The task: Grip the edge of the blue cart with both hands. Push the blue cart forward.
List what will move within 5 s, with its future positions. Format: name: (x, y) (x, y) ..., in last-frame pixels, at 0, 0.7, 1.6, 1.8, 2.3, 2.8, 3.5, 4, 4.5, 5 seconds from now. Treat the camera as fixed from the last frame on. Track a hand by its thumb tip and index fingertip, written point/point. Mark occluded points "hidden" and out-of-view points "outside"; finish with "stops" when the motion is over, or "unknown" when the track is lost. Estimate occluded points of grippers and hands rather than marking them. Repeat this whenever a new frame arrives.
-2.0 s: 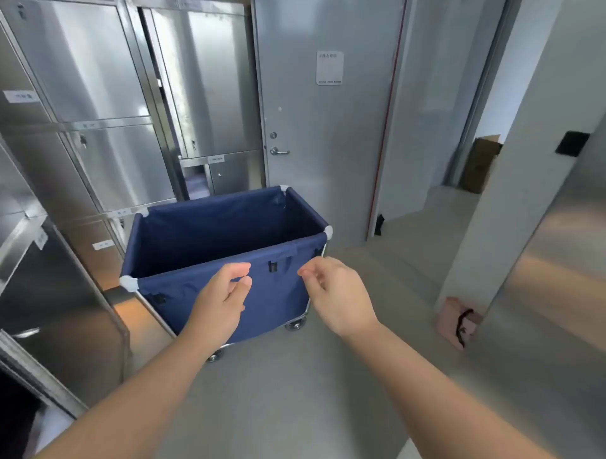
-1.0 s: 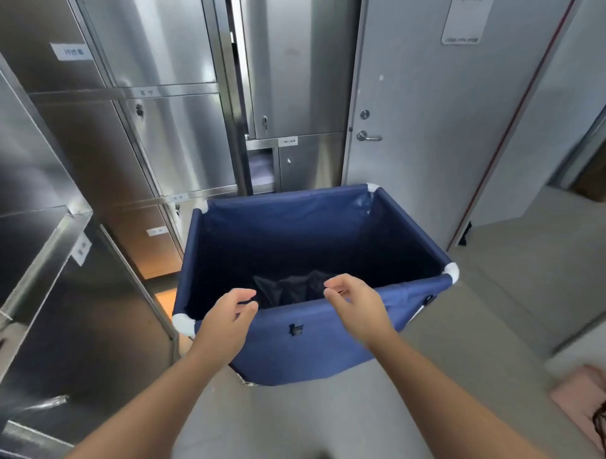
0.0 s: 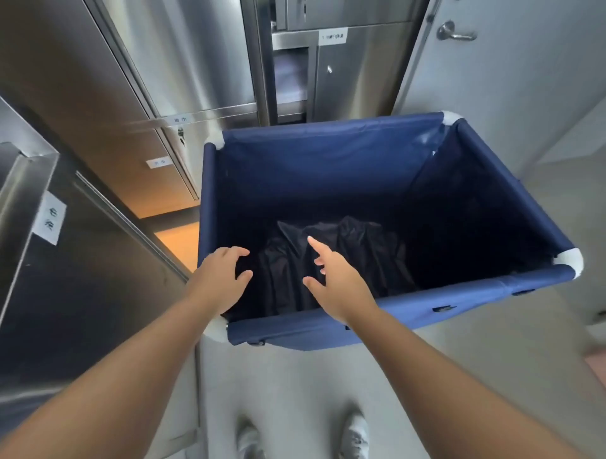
blue fabric cart: (365, 230) (367, 232) (404, 243) (409, 245) (405, 249) (417, 243) (441, 232) (450, 225) (462, 215) (479, 208)
left hand: (249, 267)/(246, 249) (233, 304)/(232, 290) (280, 290)/(298, 266) (282, 280)/(299, 258) (278, 238)/(298, 223) (283, 229)/(303, 222) (320, 225)/(333, 229) (330, 199)/(342, 204) (352, 181)/(364, 185) (379, 163)/(391, 170)
right hand: (307, 274)/(312, 235) (271, 307)/(273, 276) (290, 326)/(311, 292) (302, 326)/(319, 289) (299, 303)/(327, 273) (322, 307)/(339, 284) (367, 300)/(378, 279) (369, 264)/(381, 248) (384, 235)/(396, 226) (409, 217)/(418, 211)

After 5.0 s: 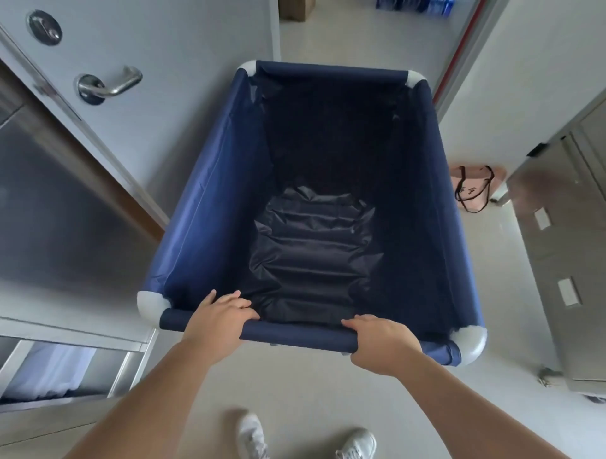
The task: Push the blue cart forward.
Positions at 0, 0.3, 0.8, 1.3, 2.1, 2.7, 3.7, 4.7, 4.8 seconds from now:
blue fabric cart: (320, 208) (306, 187) (295, 159) (311, 129) (311, 86) (320, 57) (342, 10) outside outside
left hand: (242, 323)/(260, 310) (245, 299)/(255, 285) (249, 265)/(250, 241) (271, 224)/(266, 214) (275, 163)/(268, 161) (284, 124)/(278, 124) (315, 58)/(307, 65) (337, 28)/(329, 33) (338, 26)/(330, 31)
right hand: (356, 348)/(340, 316) (339, 318)/(335, 289) (294, 273)/(324, 254) (312, 228)/(333, 217) (308, 165)/(331, 166) (315, 126)/(336, 130) (338, 59)/(355, 68) (360, 26)/(370, 37) (361, 24)/(371, 35)

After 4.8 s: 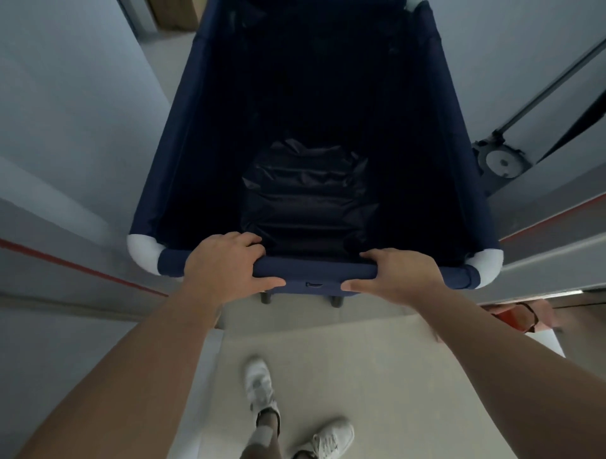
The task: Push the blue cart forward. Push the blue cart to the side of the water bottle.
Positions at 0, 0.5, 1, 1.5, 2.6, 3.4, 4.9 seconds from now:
blue fabric cart: (313, 142) (314, 75) (308, 34) (323, 4) outside outside outside
left hand: (282, 277)/(261, 256) (274, 189)/(257, 182) (260, 130)/(253, 128) (283, 97)/(273, 94) (328, 43)/(317, 48) outside outside
right hand: (340, 280)/(355, 248) (324, 193)/(343, 193) (305, 142)/(328, 151) (326, 99)/(346, 113) (364, 46)/(379, 69) outside/(393, 11) outside

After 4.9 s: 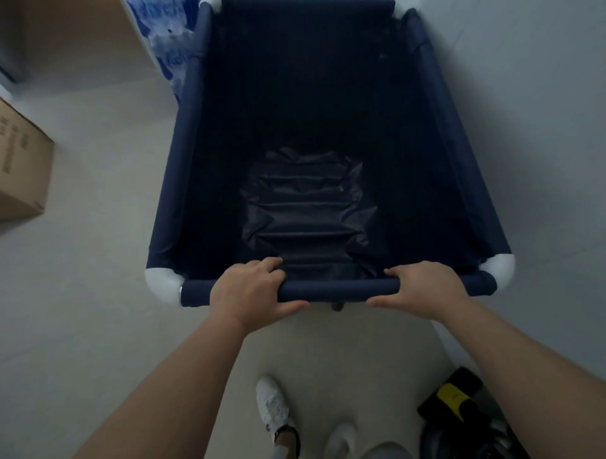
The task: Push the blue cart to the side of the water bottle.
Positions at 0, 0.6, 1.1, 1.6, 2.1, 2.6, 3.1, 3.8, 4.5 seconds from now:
blue fabric cart: (319, 151) (358, 132) (374, 114) (359, 103) (354, 102) (358, 103) (358, 95) stops
left hand: (306, 300)/(283, 281) (372, 270)/(339, 260) (408, 233)/(370, 237) (403, 211)/(378, 210) (352, 210)/(343, 217) (350, 213)/(343, 218) (355, 205)/(347, 210) stops
right hand: (367, 301)/(379, 268) (430, 257)/(419, 228) (457, 220)/(433, 195) (414, 186)/(414, 189) (412, 197)/(415, 203) (410, 199)/(415, 208) (412, 192)/(417, 201) (412, 189)/(415, 201) (415, 180)/(418, 191)

